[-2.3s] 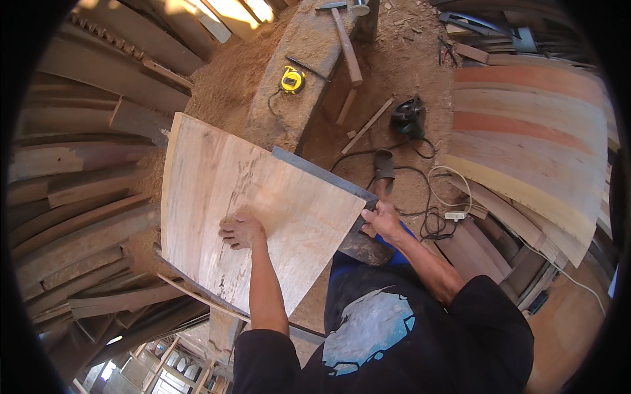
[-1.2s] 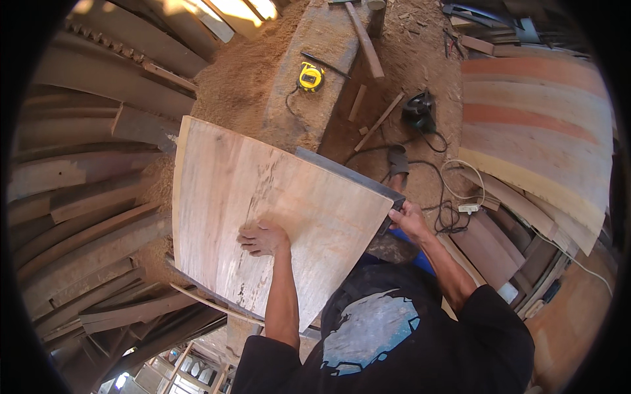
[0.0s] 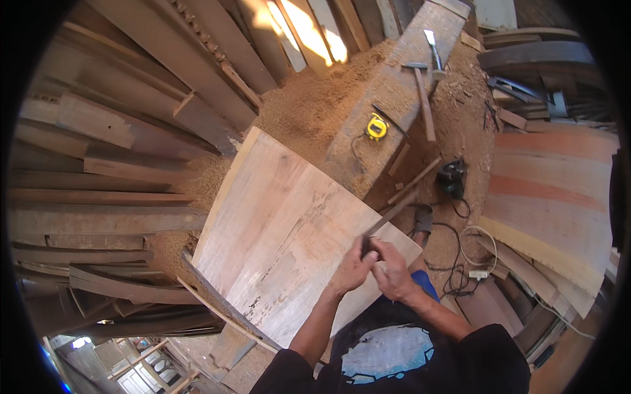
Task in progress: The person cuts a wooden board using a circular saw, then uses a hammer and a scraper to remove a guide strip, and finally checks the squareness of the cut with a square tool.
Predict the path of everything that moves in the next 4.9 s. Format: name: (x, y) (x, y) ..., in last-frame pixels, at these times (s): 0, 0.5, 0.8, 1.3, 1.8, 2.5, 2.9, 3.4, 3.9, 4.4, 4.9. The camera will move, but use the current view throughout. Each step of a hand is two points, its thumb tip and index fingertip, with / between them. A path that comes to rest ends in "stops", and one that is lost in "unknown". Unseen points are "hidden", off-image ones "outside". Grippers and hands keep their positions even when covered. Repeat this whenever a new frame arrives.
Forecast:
wide pale wooden board: (294, 241) (294, 241) (294, 241) (294, 241) (294, 241) (294, 241) (303, 237) (310, 239) stops
metal try square with dark handle: (386, 219) (276, 141) (282, 130) (286, 136) (289, 144) (289, 146) (288, 142) (313, 147) stops
left hand: (373, 252)/(373, 234) (238, 150)/(240, 148) (245, 127)/(250, 126) (250, 127)/(253, 128) (252, 129)/(256, 131) (250, 131)/(253, 130) (249, 128)/(249, 127) (273, 127)/(278, 131) stops
right hand: (371, 262)/(373, 242) (360, 231)/(358, 215) (364, 231)/(362, 217) (364, 230)/(363, 216) (363, 232)/(362, 217) (363, 232)/(362, 217) (365, 216)/(370, 207) (382, 230)/(387, 227) stops

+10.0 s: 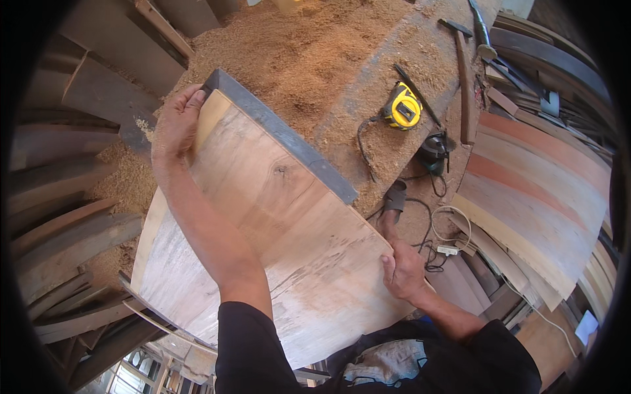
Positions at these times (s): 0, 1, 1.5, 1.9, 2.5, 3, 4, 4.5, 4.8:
metal try square with dark handle: (276, 126) (280, 126) (280, 127) (280, 126) (280, 126) (281, 126) (277, 125) (208, 178) (318, 229)
left hand: (205, 89)/(213, 88) (209, 92)/(220, 91) (208, 92)/(218, 91) (208, 94)/(219, 94) (207, 96)/(217, 97) (209, 95)/(214, 94) (205, 91)/(210, 91) (211, 193)/(204, 180) (362, 266)/(347, 254)
right hand: (384, 255)/(389, 243) (385, 257)/(389, 248) (385, 257)/(389, 248) (385, 257)/(391, 248) (385, 255)/(390, 246) (385, 255)/(389, 246) (384, 255)/(388, 248) (381, 245)/(388, 232) (388, 269)/(398, 251)

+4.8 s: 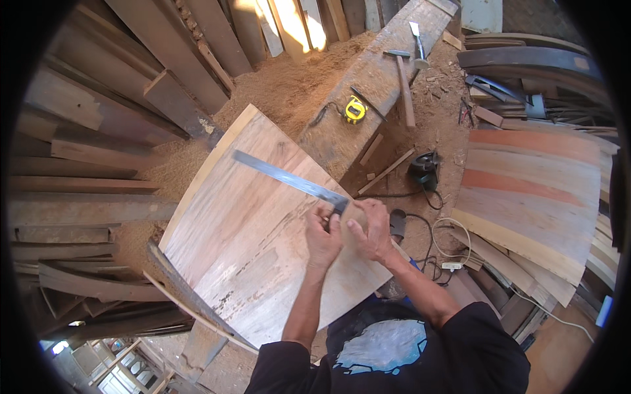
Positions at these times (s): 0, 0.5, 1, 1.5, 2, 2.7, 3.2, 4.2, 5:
wide pale wooden board: (264, 225) (264, 225) (264, 225) (264, 225) (264, 225) (287, 232) (269, 241) (147, 206) (160, 302)
metal try square with dark handle: (301, 184) (376, 206) (380, 225) (374, 226) (376, 229) (394, 182) (372, 172) (292, 136) (336, 134)
left hand: (333, 216)/(321, 206) (358, 242)/(338, 224) (325, 229)/(300, 211) (322, 229)/(298, 212) (323, 231)/(297, 214) (204, 261)/(189, 270) (195, 269)/(199, 276) (109, 357)/(108, 341) outside
right hand: (352, 218)/(360, 206) (400, 240)/(397, 241) (400, 257)/(397, 254) (391, 260)/(389, 255) (395, 262)/(391, 258) (395, 189)/(392, 193) (357, 178)/(363, 183) (270, 132)/(276, 133) (330, 166)/(332, 162)

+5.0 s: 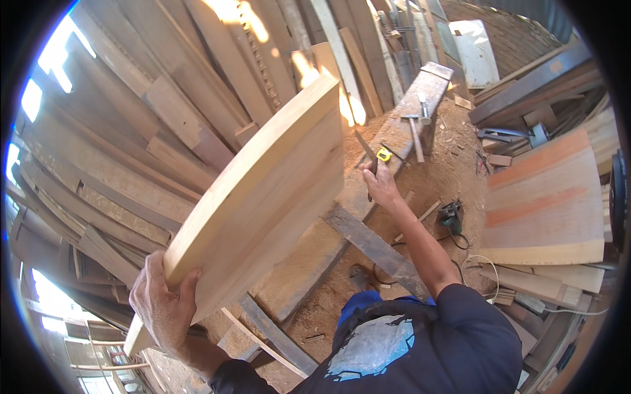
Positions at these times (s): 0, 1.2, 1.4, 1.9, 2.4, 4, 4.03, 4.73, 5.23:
wide pale wooden board: (261, 202) (337, 275) (333, 268) (335, 260) stops
metal try square with dark handle: (368, 153) (439, 253) (437, 239) (422, 235) (409, 239) stops
left hand: (196, 272)/(165, 256) (373, 333)/(375, 312) (380, 317)/(373, 299) (362, 286)/(343, 271) (357, 256)/(339, 245) stops
right hand: (365, 171)/(367, 171) (437, 253)/(436, 257) (438, 245)/(439, 246) (433, 264)/(434, 259) (424, 265)/(425, 260) stops

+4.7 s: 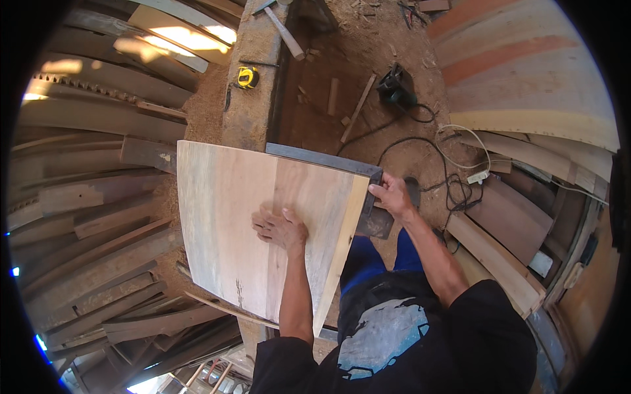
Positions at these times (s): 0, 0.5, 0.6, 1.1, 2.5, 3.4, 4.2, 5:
metal try square with dark handle: (334, 162) (337, 166) (335, 166) (335, 166) (377, 175) (306, 178) (373, 179) (337, 167)
left hand: (286, 210)/(259, 209) (287, 212)/(261, 210) (287, 212)/(261, 210) (287, 213)/(260, 209) (283, 214)/(259, 210) (308, 189)/(303, 192) (366, 215)/(363, 215) (289, 193)/(263, 183)
right hand: (370, 188)/(366, 180) (371, 192)/(366, 181) (371, 192)/(367, 181) (369, 192)/(366, 182) (372, 192)/(373, 186) (384, 195)/(379, 189) (368, 199)/(375, 200) (372, 186)/(372, 179)

